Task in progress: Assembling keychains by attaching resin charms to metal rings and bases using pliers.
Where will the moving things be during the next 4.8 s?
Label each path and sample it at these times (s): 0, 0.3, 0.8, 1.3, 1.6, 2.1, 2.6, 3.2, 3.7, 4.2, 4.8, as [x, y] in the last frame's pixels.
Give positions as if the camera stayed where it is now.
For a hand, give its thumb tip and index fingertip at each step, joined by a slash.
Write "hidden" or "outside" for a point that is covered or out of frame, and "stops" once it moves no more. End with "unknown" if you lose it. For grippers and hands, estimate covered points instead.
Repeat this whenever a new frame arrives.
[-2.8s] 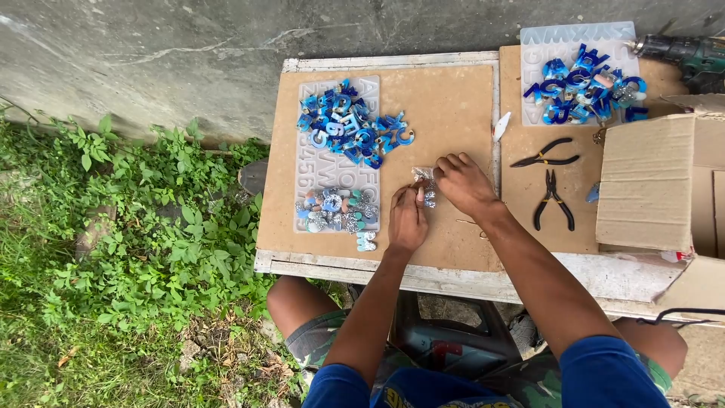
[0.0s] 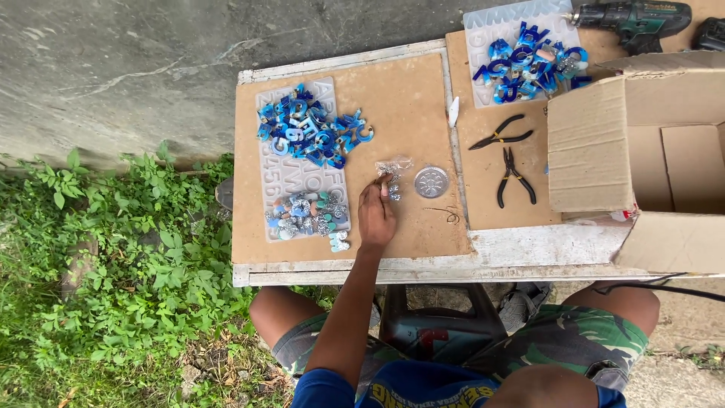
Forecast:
blue and silver glitter resin letter charm: [393, 190] [393, 189] [394, 190] [393, 190] [393, 190] [394, 192] [409, 204] [418, 213] stops
left hand: [385, 187]/[390, 190] [383, 188]/[390, 181] [383, 186]/[389, 187] [384, 186]/[389, 185] [385, 185]/[390, 185] [386, 186]/[390, 189] [408, 198]/[403, 202] [416, 205]/[416, 200] stops
right hand: outside [408, 282]/[403, 280] [438, 244]/[436, 244] [447, 180]/[448, 179] [437, 179]/[438, 176] [444, 182]/[446, 182] [441, 189]/[444, 188] [442, 191]/[446, 191] [442, 192]/[445, 192] [441, 198]/[443, 196] [440, 198]/[444, 197]

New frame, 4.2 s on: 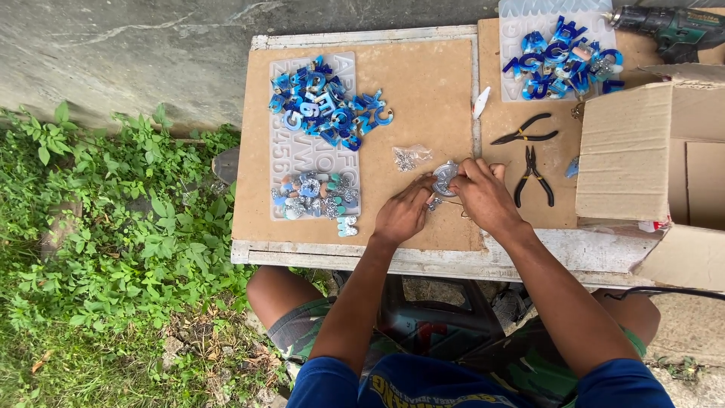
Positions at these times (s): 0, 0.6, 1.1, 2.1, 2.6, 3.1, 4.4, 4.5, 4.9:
blue and silver glitter resin letter charm: [433, 203] [433, 202] [432, 202] [433, 202] [433, 202] [432, 201] [432, 201] [432, 200] [419, 191]
left hand: [431, 198]/[430, 196] [430, 198]/[431, 194] [431, 198]/[430, 193] [433, 197]/[428, 195] [432, 196]/[428, 195] [433, 196]/[430, 193] [433, 196]/[429, 191] [435, 194]/[429, 191] [411, 182]/[413, 192]

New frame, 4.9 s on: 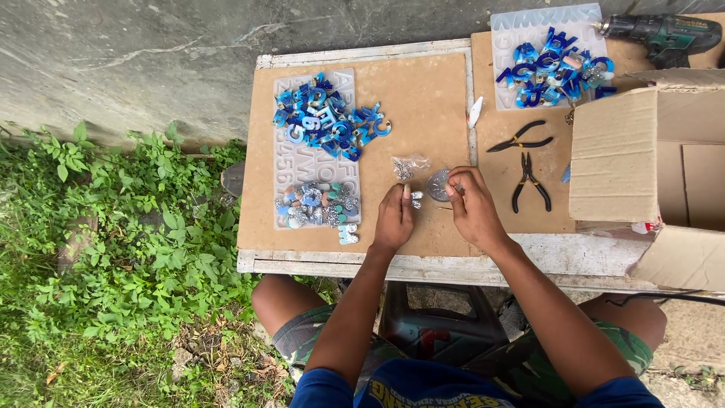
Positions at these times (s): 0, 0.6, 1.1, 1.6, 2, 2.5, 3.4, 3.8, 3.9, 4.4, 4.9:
blue and silver glitter resin letter charm: [416, 199] [424, 213] [427, 221] [421, 221] [429, 226] [438, 229] [440, 229] [445, 222] [445, 219] [444, 224] [435, 220]
left hand: [408, 191]/[411, 201] [405, 193]/[426, 208] [415, 202]/[438, 215] [408, 198]/[430, 218] [416, 201]/[437, 222] [422, 206]/[444, 225] [417, 214]/[435, 225] [431, 220]/[434, 224] [436, 223]/[436, 222] [438, 219]/[438, 226] [426, 222]/[424, 216]
right hand: [449, 186]/[451, 186] [448, 200]/[441, 208] [452, 212]/[445, 219] [462, 214]/[454, 219] [462, 222]/[455, 228] [463, 225]/[458, 231] [464, 223]/[461, 226] [464, 217]/[458, 222] [462, 214]/[455, 218] [452, 210]/[445, 216] [456, 211]/[441, 208]

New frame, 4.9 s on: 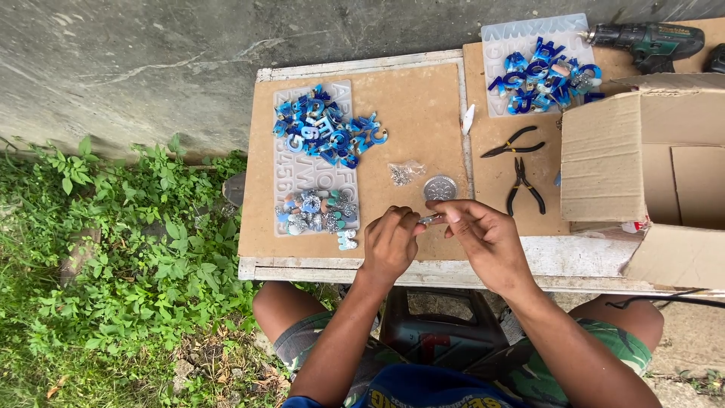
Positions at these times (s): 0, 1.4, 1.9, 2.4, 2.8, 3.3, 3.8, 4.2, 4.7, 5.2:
blue and silver glitter resin letter charm: [429, 220] [412, 216] [404, 209] [404, 209] [408, 211] [413, 212] [416, 209] [416, 198] [428, 193] [430, 194]
pliers with black and yellow handles: [521, 181] [510, 182] [448, 226] [437, 231] [439, 231] [443, 230] [443, 227] [447, 219] stops
left hand: [421, 222]/[419, 217] [386, 196]/[410, 230] [380, 193]/[409, 219] [381, 197]/[409, 218] [386, 196]/[413, 219] [395, 197]/[413, 220] [412, 199]/[416, 207] [392, 186]/[408, 204] [424, 189]/[419, 172] [416, 181]/[422, 190]
right hand: [450, 211]/[436, 208] [514, 191]/[505, 202] [444, 231]/[429, 237] [433, 235]/[430, 254] [433, 231]/[433, 253] [438, 232]/[439, 245] [438, 228]/[440, 248] [442, 219]/[443, 238] [446, 219]/[448, 239] [446, 219]/[449, 235]

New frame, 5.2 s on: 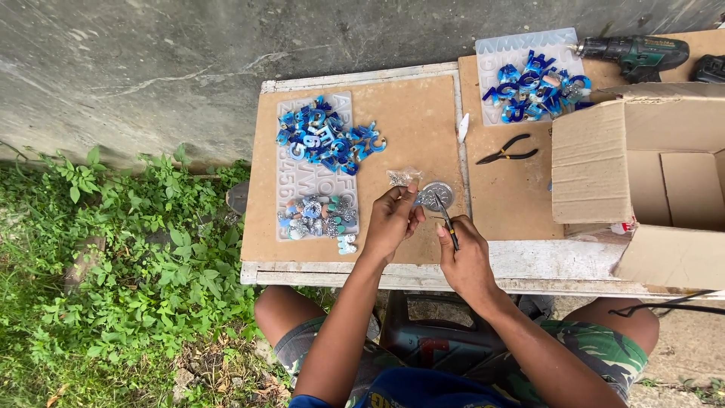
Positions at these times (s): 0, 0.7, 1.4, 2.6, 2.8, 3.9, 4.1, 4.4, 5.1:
left hand: [413, 185]/[419, 195] [417, 188]/[421, 186] [404, 183]/[419, 184] [426, 187]/[425, 187] [433, 190]/[429, 168] [431, 192]/[430, 173] [414, 175]/[431, 193] [424, 185]/[418, 176] [419, 178]/[428, 183]

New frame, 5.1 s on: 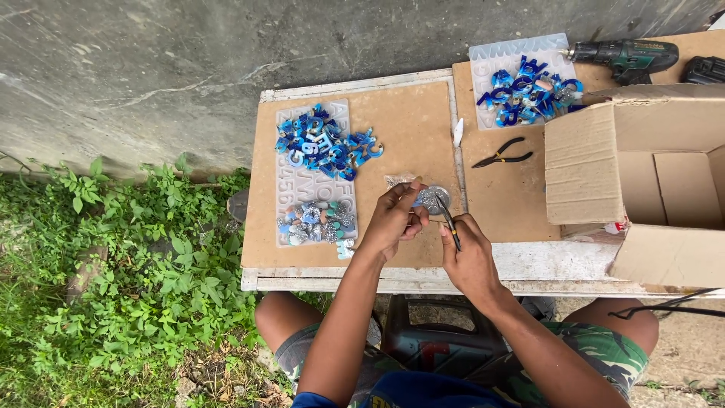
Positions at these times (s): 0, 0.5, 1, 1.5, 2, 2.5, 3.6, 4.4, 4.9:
left hand: [414, 182]/[424, 188] [432, 199]/[435, 173] [422, 183]/[426, 221] [426, 194]/[430, 193] [424, 185]/[428, 216] [432, 203]/[435, 195] [430, 198]/[436, 191] [421, 200]/[430, 193] [419, 189]/[430, 203]

